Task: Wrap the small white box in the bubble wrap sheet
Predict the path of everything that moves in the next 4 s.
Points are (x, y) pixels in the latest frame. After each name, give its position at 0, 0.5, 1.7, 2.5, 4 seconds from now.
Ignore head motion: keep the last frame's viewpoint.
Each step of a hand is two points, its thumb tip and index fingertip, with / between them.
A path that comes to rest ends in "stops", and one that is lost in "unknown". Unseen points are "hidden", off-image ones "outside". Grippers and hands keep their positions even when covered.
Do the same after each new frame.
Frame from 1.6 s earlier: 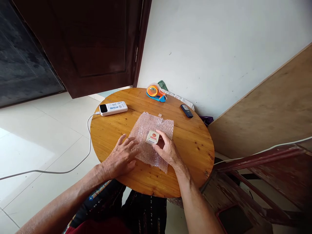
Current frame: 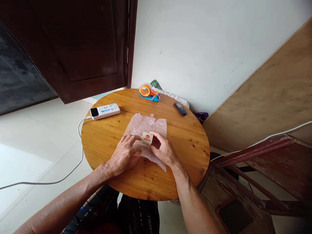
pink bubble wrap sheet: (146, 139) (148, 141) (150, 138) (146, 135) (152, 133)
left hand: (137, 152)/(140, 153) (135, 153)/(139, 153) (146, 141)/(145, 142) (132, 136)/(138, 133) (145, 140)/(144, 137)
right hand: (151, 145)/(148, 134) (149, 147)/(147, 134) (156, 145)/(154, 139) (145, 151)/(144, 145) (143, 148)/(142, 142)

